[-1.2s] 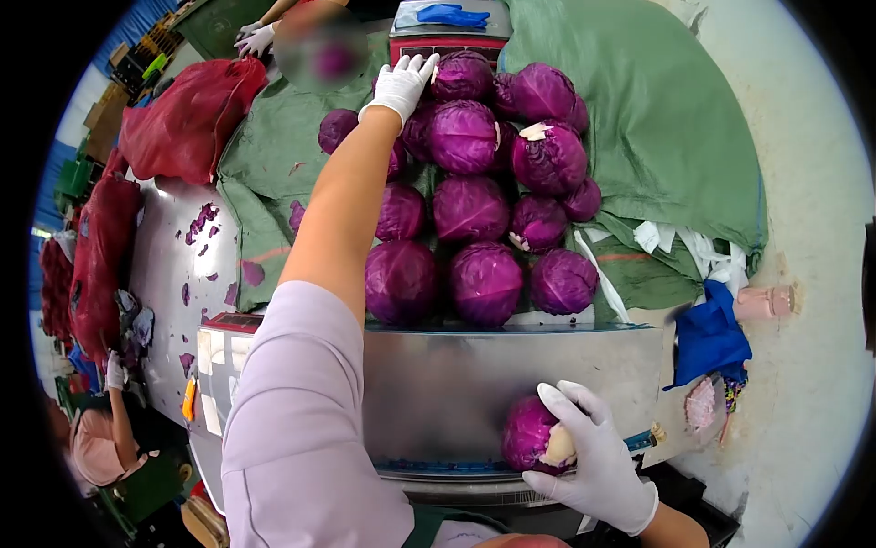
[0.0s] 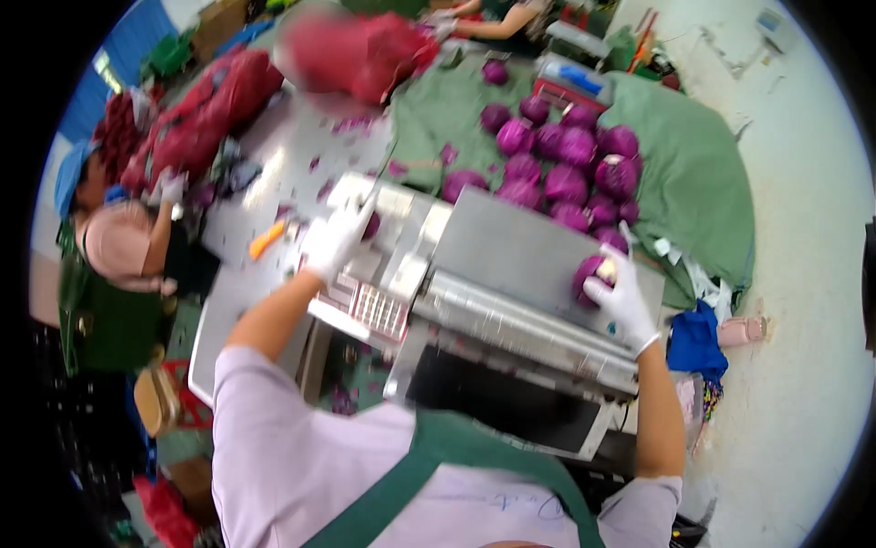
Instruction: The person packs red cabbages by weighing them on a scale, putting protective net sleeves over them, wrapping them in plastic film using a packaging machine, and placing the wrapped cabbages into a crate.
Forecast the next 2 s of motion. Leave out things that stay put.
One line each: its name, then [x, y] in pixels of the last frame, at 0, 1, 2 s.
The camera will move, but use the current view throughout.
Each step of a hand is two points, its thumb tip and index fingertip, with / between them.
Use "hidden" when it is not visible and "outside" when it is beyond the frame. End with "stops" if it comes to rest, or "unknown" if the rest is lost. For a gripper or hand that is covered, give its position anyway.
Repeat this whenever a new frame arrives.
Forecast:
red cabbage with pale stem: [594, 279] [448, 208] [381, 233]
small dark red cabbage: [365, 223] [348, 221] [328, 227]
left hand: [368, 241]/[376, 194] [368, 231]/[350, 194] [258, 226]/[258, 214]
right hand: [589, 286]/[606, 251] [439, 232]/[460, 180] [392, 237]/[387, 174]

